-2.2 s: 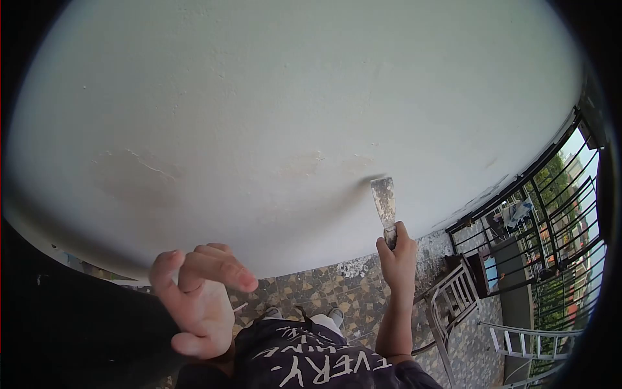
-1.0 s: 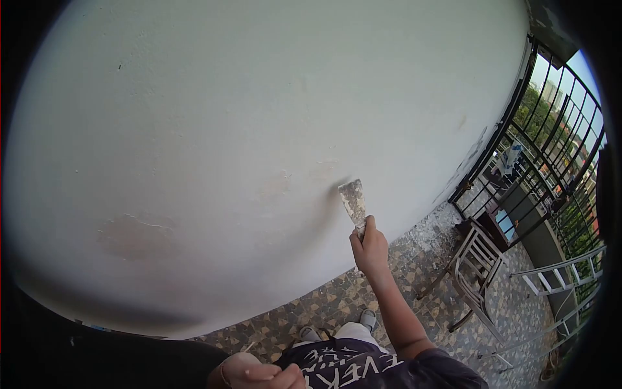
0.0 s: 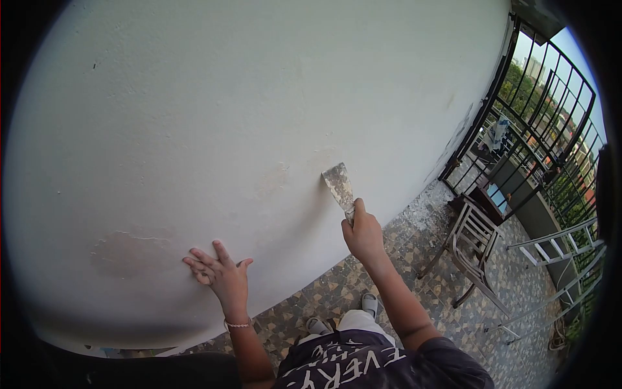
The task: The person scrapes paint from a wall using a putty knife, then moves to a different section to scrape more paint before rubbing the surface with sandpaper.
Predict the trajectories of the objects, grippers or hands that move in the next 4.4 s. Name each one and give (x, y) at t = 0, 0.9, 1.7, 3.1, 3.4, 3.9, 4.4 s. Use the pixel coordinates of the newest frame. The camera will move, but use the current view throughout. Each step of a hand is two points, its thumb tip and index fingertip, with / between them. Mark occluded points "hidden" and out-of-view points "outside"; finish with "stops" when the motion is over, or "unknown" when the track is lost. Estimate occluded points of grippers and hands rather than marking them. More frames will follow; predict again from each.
paint-stained metal putty knife: (344, 194) (344, 206) (331, 250) (306, 213) (309, 232) (307, 241) (292, 247)
right hand: (347, 222)/(356, 207) (349, 236)/(358, 226) (344, 269)/(350, 261) (313, 237)/(321, 228) (317, 248)/(323, 243) (311, 264)/(322, 254) (301, 265)/(304, 255)

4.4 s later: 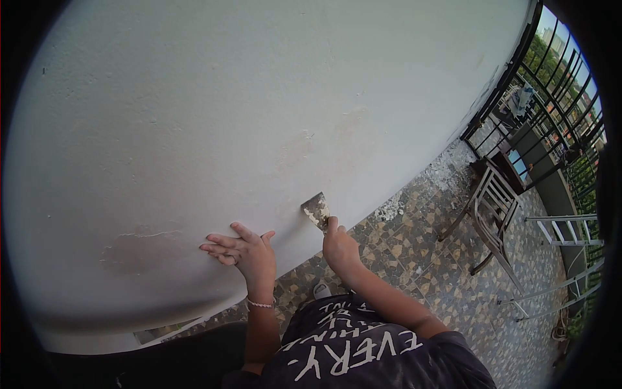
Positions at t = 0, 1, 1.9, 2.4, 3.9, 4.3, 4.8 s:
paint-stained metal putty knife: (321, 216) (312, 241) (300, 237) (317, 225) (316, 205) (308, 173) (329, 216)
right hand: (330, 235)/(334, 224) (325, 266)/(311, 238) (311, 258)/(297, 234) (322, 252)/(320, 217) (318, 243)/(332, 222) (321, 210)/(325, 200) (349, 245)/(352, 234)

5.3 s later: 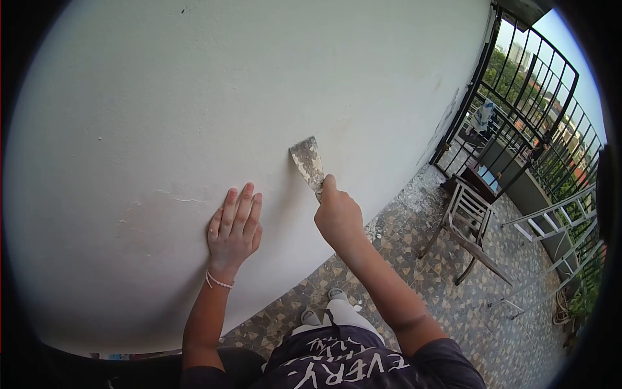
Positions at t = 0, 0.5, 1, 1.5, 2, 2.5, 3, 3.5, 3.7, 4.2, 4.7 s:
paint-stained metal putty knife: (312, 170) (335, 199) (322, 183) (365, 172) (343, 150) (373, 160) (343, 174) (352, 143) (343, 174) (354, 151) (186, 232)
left hand: (251, 217)/(257, 194) (252, 215)/(257, 192) (251, 217)/(258, 197) (250, 218)/(256, 199) (250, 212)/(255, 198) (251, 208)/(255, 194) (258, 211)/(255, 196) (261, 224)/(271, 212) (249, 239)/(256, 229) (101, 264)/(61, 261) (92, 272)/(58, 259)
right hand: (325, 202)/(329, 194) (352, 229)/(355, 219) (335, 209)/(337, 202) (384, 203)/(383, 197) (351, 184)/(351, 179) (379, 187)/(376, 182) (356, 206)/(355, 200) (364, 176)/(364, 173) (356, 204)/(356, 201) (361, 189)/(368, 193) (206, 272)/(186, 221)

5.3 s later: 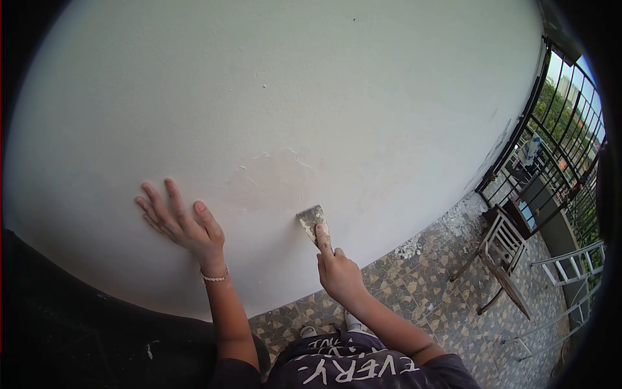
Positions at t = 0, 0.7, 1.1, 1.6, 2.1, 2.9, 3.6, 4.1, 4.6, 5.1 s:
paint-stained metal putty knife: (319, 233) (309, 215) (309, 260) (284, 195) (301, 270) (279, 242) (263, 228) (297, 255) (291, 222) (360, 227)
left hand: (196, 204)/(169, 177) (162, 213)/(140, 186) (157, 217)/(135, 190) (151, 218)/(131, 191) (153, 221)/(129, 196) (154, 225)/(133, 201) (150, 227)/(131, 200) (160, 220)/(134, 197) (168, 219)/(139, 193) (327, 251)/(331, 220)
right hand: (320, 259)/(320, 228) (309, 244)/(304, 211) (314, 276)/(307, 250) (287, 232)/(276, 192) (304, 288)/(298, 261) (282, 268)/(275, 239) (278, 261)/(258, 229) (303, 284)/(296, 253) (311, 247)/(288, 222) (356, 253)/(361, 222)

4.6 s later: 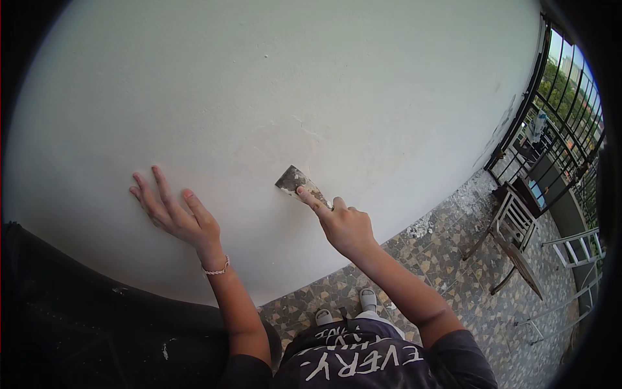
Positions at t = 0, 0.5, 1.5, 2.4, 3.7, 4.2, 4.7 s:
paint-stained metal putty knife: (305, 191) (373, 191) (345, 209) (394, 220) (367, 231) (409, 212) (382, 129)
left hand: (185, 190)/(155, 166) (341, 220)/(343, 188) (267, 182)/(256, 147) (311, 118)/(312, 82) (339, 162)/(357, 127) (336, 46)/outside (218, 4)/outside
right hand: (326, 215)/(302, 190) (371, 217)/(373, 185) (352, 231)/(343, 207) (394, 240)/(395, 217) (367, 250)/(368, 227) (401, 235)/(411, 204) (389, 160)/(382, 129)

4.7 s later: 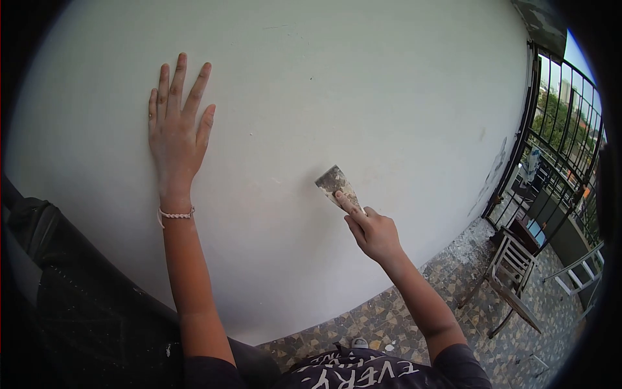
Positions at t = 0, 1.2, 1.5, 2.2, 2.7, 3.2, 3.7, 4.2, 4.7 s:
paint-stained metal putty knife: (341, 194) (319, 134) (360, 159) (320, 52) outside outside outside outside outside
left hand: (214, 102)/(214, 66) (205, 114)/(183, 75) (299, 165)/(327, 146) (200, 64)/(198, 52) (215, 64)/(220, 28) (209, 43)/(216, 2) (215, 5)/outside outside outside
right hand: (348, 218)/(340, 193) (330, 160)/(323, 125) (372, 182)/(364, 154) (328, 85)/(325, 48) outside (317, 0)/outside outside outside outside

